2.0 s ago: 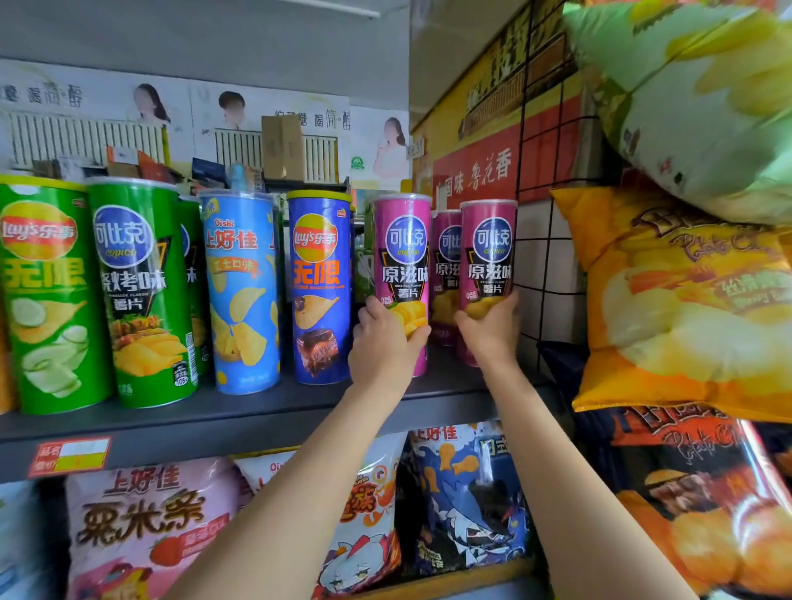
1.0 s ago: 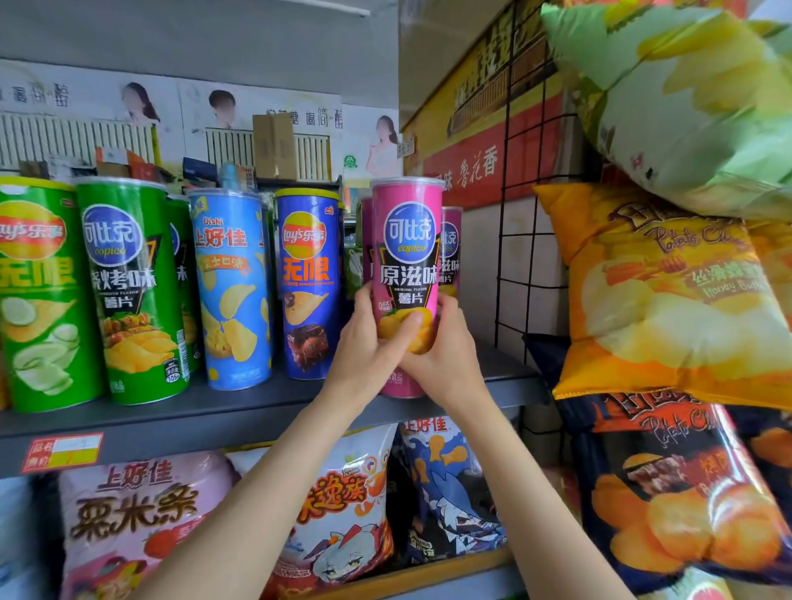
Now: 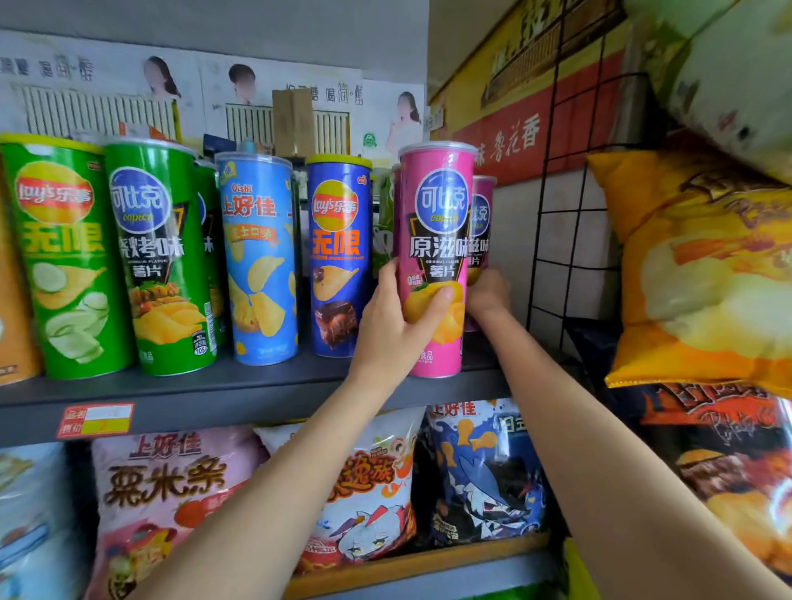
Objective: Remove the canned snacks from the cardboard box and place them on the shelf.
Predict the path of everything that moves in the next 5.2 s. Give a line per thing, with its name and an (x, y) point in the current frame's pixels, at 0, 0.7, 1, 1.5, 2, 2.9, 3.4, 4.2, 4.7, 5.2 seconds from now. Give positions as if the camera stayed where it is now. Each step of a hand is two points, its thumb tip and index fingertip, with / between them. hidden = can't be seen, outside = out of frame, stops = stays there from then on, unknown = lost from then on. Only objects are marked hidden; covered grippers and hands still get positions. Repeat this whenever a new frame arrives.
pink Copico chip can: (436, 260) (489, 250) stops
pink Copico chip can: (397, 229) (397, 229) (425, 252) stops
pink Copico chip can: (480, 247) (466, 248) (459, 249) (459, 249) (459, 249) (459, 249) hidden hidden hidden hidden
left hand: (456, 289)/(420, 262) (488, 292)/(448, 264) (434, 322)/(443, 294) (362, 309)/(358, 271) (337, 337)/(352, 289) (200, 357)/(184, 316) (59, 381)/(74, 332) outside/(21, 517) outside/(92, 506) (172, 550)/(156, 462)
right hand: (457, 283)/(463, 286) (458, 326)/(509, 270) (466, 316)/(509, 273) (463, 297)/(517, 246) (349, 317)/(372, 303) (271, 302)/(290, 296) (137, 343)/(205, 317) (138, 562)/(197, 481) (166, 567)/(211, 473) (292, 503)/(334, 427)

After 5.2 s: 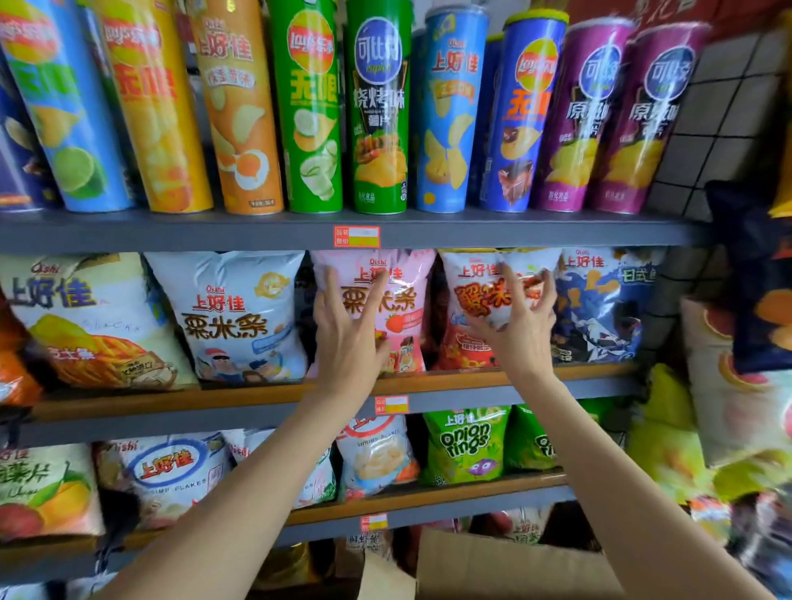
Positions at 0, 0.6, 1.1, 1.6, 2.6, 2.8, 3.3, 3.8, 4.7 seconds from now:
left hand: (386, 341)/(384, 275) (407, 332)/(398, 281) (385, 356)/(396, 304) (193, 370)/(189, 324) (170, 368)/(175, 308) (65, 345)/(49, 298) (83, 366)/(37, 292) (52, 382)/(7, 308) (62, 377)/(32, 303)
right hand: (469, 317)/(502, 264) (485, 290)/(502, 250) (489, 319)/(505, 279) (248, 335)/(276, 282) (230, 325)/(248, 283) (106, 318)/(130, 269) (80, 339)/(109, 264) (78, 344)/(100, 268) (215, 332)/(223, 276)

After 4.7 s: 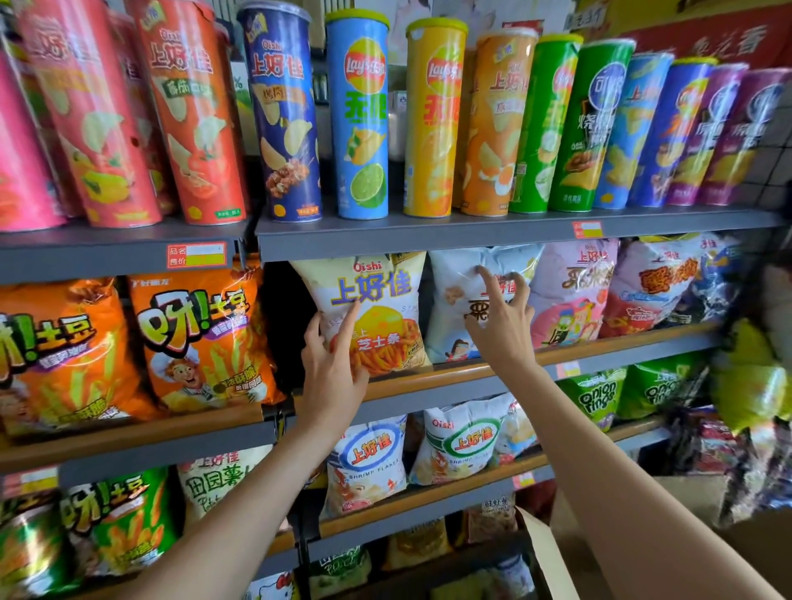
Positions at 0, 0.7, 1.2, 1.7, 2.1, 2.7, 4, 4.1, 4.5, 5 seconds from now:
left hand: (355, 365)/(353, 299) (136, 395)/(133, 323) (116, 383)/(93, 285) (128, 373)/(105, 288) (90, 436)/(95, 369) outside outside outside outside outside
right hand: (473, 315)/(476, 268) (192, 378)/(209, 301) (167, 382)/(219, 300) (199, 380)/(223, 297) (160, 392)/(156, 326) outside (22, 367)/(62, 289) (26, 367)/(62, 287) outside outside

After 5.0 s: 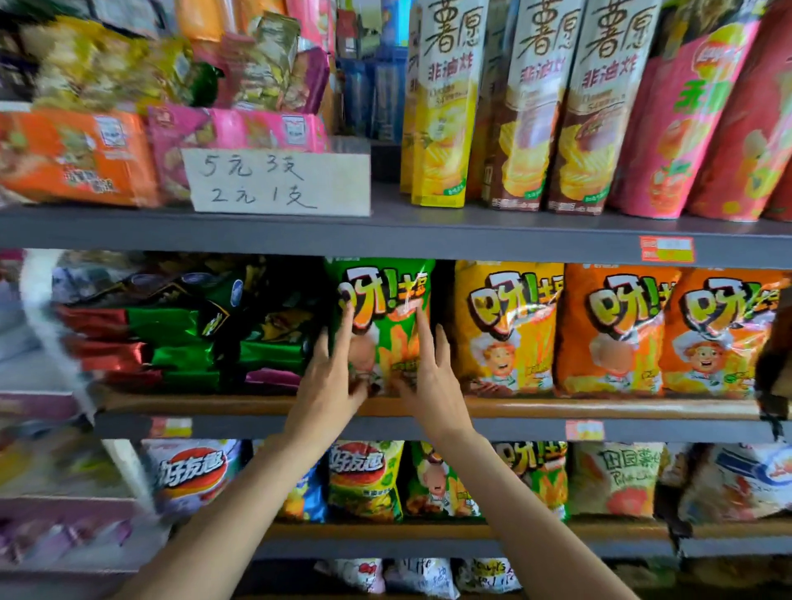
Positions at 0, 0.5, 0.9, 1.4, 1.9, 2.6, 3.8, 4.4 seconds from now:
left hand: (367, 374)/(347, 300) (356, 377)/(351, 308) (276, 366)/(292, 318) (258, 367)/(270, 330) (203, 406)/(221, 361) (134, 392)/(142, 349) (189, 421)/(211, 362) (212, 437)/(222, 372)
right hand: (395, 374)/(419, 306) (425, 376)/(433, 304) (361, 392)/(351, 347) (273, 373)/(282, 315) (276, 369)/(276, 323) (259, 353)/(253, 295) (285, 379)/(252, 326) (288, 363)/(254, 329)

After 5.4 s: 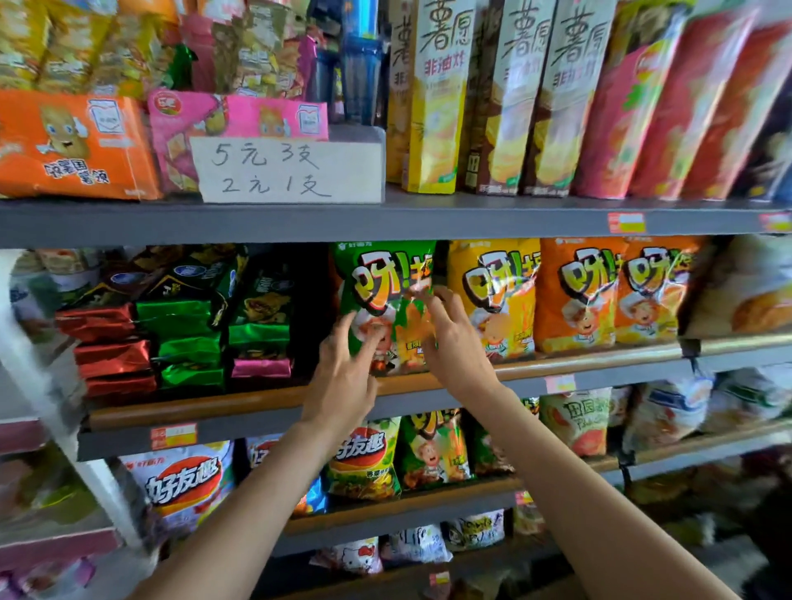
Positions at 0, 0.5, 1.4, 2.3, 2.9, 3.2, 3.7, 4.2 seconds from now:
left hand: (365, 366)/(380, 318) (365, 362)/(387, 305) (558, 364)/(586, 308) (604, 316)/(630, 243) (657, 396)/(657, 376) (754, 422)/(756, 392) (787, 430)/(788, 405) outside
right hand: (434, 332)/(421, 287) (466, 314)/(505, 261) (653, 304)/(675, 263) (628, 293)/(651, 240) (706, 377)/(709, 342) outside outside/(765, 369) outside

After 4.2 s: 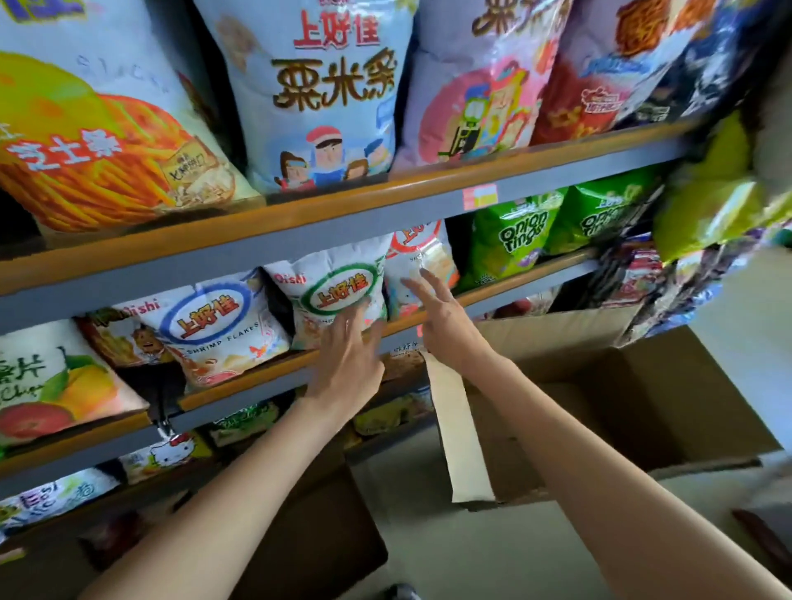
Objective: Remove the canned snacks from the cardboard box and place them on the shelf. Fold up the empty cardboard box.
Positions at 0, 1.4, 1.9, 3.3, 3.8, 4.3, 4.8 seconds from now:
cardboard box with red print: (594, 408) outside outside outside outside outside outside
cardboard box with blue and white label: (316, 532) (316, 532) (316, 532) (289, 526) (248, 591) outside outside
left hand: (362, 375)/(373, 336) outside unknown
right hand: (434, 320)/(401, 275) outside unknown

